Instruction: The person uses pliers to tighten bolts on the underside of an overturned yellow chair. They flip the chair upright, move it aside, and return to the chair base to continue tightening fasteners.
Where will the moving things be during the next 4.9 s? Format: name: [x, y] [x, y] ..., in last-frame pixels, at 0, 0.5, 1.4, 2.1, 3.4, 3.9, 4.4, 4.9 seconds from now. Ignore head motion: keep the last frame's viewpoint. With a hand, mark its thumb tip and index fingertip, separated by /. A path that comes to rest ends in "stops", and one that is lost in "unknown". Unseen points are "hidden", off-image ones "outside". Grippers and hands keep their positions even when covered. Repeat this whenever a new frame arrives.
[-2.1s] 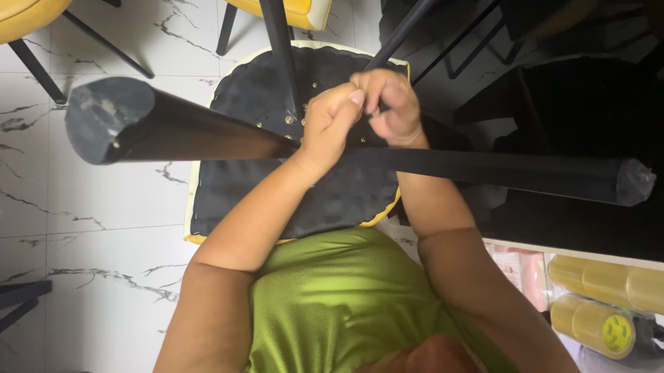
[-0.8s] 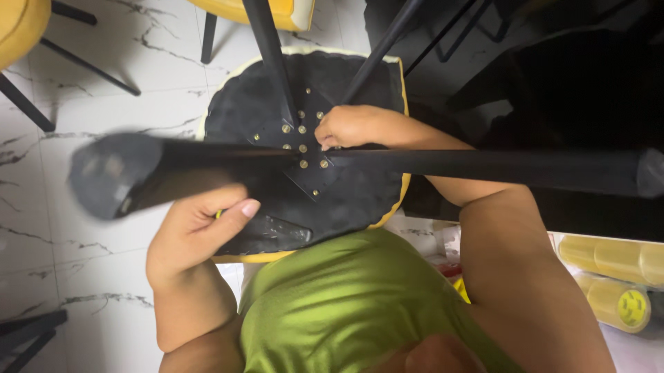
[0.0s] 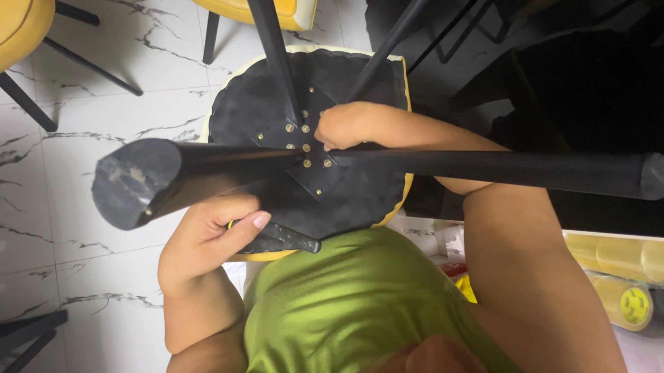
black and yellow pliers: [237, 224] [245, 226] [259, 220] [267, 216] [268, 212] [269, 212] [275, 212] [282, 210]
left hand: [262, 218]/[234, 233] [273, 218]/[240, 232] [288, 212]/[256, 224] [295, 210]/[265, 222] [296, 203]/[268, 217] [297, 202]/[269, 219] [304, 202]/[274, 215] [312, 200]/[283, 213]
right hand: [327, 151]/[333, 143] [319, 152]/[327, 147] [324, 152]/[326, 146] [324, 156]/[324, 149] [317, 155]/[318, 148] [313, 153]/[319, 143] stops

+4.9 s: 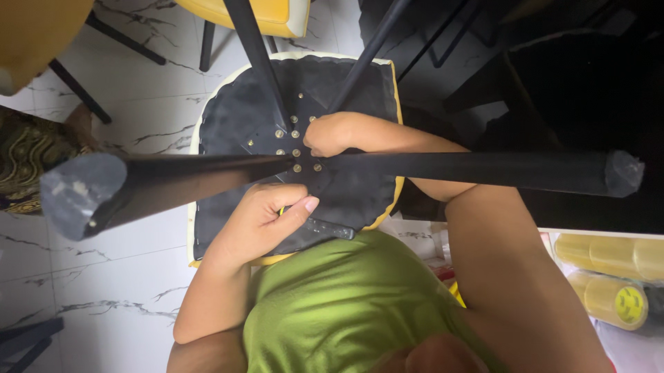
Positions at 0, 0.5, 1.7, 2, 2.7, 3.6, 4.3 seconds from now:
black and yellow pliers: [283, 211] [295, 210] [290, 207] [292, 207] [292, 209] [327, 123] [326, 125]
left hand: [313, 202]/[284, 215] [324, 201]/[291, 213] [320, 199]/[290, 210] [321, 198]/[293, 212] [322, 198]/[294, 211] [295, 106]/[300, 131] [311, 130]/[318, 148]
right hand: [314, 157]/[318, 150] [314, 159]/[317, 150] [322, 157]/[317, 152] [320, 159]/[320, 151] [318, 152]/[322, 140] [363, 91]/[336, 92] [339, 76]/[347, 103]

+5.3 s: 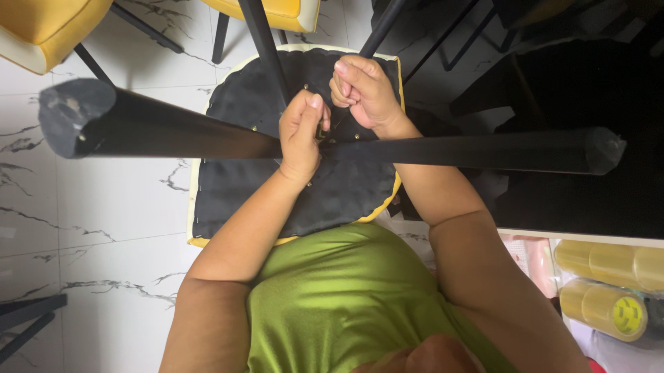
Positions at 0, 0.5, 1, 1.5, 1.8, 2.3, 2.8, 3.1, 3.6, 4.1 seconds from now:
left hand: [316, 98]/[321, 117] [316, 100]/[321, 118] [321, 99]/[323, 118] [324, 84]/[315, 105] [331, 87]/[332, 95] [326, 84]/[288, 51] [251, 166]/[224, 167] [216, 166]/[206, 98] [253, 151]/[245, 116] [272, 114]/[283, 110]
right hand: [340, 65]/[353, 90] [327, 70]/[342, 94] [329, 74]/[344, 97] [346, 101]/[354, 121] [354, 85]/[350, 95] [355, 111]/[313, 90] [350, 124]/[305, 98] [347, 123]/[306, 99] [341, 116]/[312, 76] [375, 93]/[362, 51]

